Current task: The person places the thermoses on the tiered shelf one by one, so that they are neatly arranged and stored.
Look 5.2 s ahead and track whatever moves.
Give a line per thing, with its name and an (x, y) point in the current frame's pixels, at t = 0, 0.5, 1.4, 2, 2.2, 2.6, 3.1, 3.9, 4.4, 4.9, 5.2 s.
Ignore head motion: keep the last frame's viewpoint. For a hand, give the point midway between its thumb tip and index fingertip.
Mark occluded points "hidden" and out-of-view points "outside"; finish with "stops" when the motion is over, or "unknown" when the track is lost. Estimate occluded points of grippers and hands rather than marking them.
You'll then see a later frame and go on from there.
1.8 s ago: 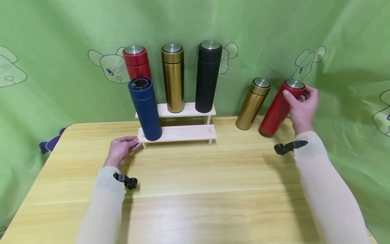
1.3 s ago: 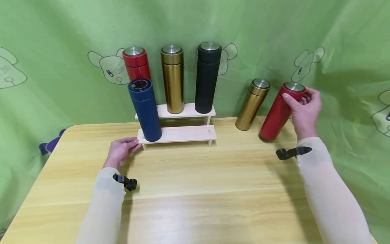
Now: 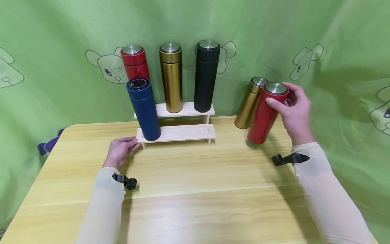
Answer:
red thermos: (266, 114) (257, 117) (242, 123) (233, 124) (228, 124) (221, 120) (209, 114) (196, 111) (185, 109) (179, 109) (176, 108)
right hand: (283, 92) (274, 95) (256, 101) (245, 102) (241, 101) (233, 96) (221, 90) (206, 86) (194, 84) (187, 83) (185, 82)

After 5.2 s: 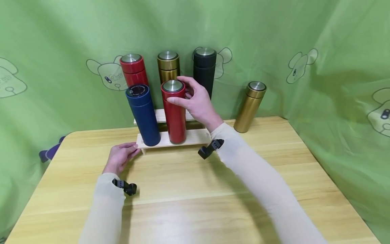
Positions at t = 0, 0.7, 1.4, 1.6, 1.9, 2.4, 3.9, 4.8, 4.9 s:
right hand: (183, 88) (180, 91) (182, 91) (182, 91) (184, 91) (192, 93) (234, 90) (254, 84) (256, 83)

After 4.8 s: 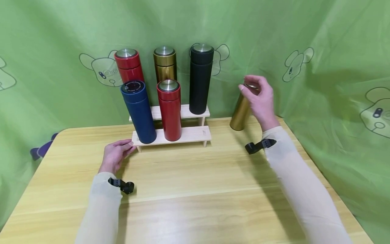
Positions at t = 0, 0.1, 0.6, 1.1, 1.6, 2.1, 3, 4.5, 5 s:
gold thermos: (245, 105) (245, 105) (245, 105) (245, 105) (245, 105) (246, 105) (246, 107) (239, 113) (236, 116)
right hand: (251, 82) (253, 81) (260, 80) (263, 83) (263, 86) (261, 88) (260, 89) (252, 93) (250, 95)

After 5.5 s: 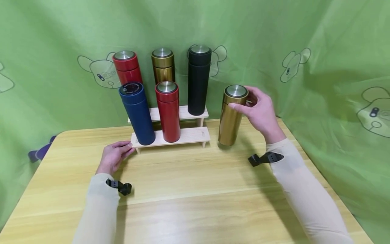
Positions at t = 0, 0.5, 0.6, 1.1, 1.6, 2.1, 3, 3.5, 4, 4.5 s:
gold thermos: (232, 116) (226, 116) (226, 115) (219, 113) (208, 111) (202, 111) stops
right hand: (244, 96) (240, 95) (239, 95) (232, 93) (220, 90) (214, 90) (210, 91) stops

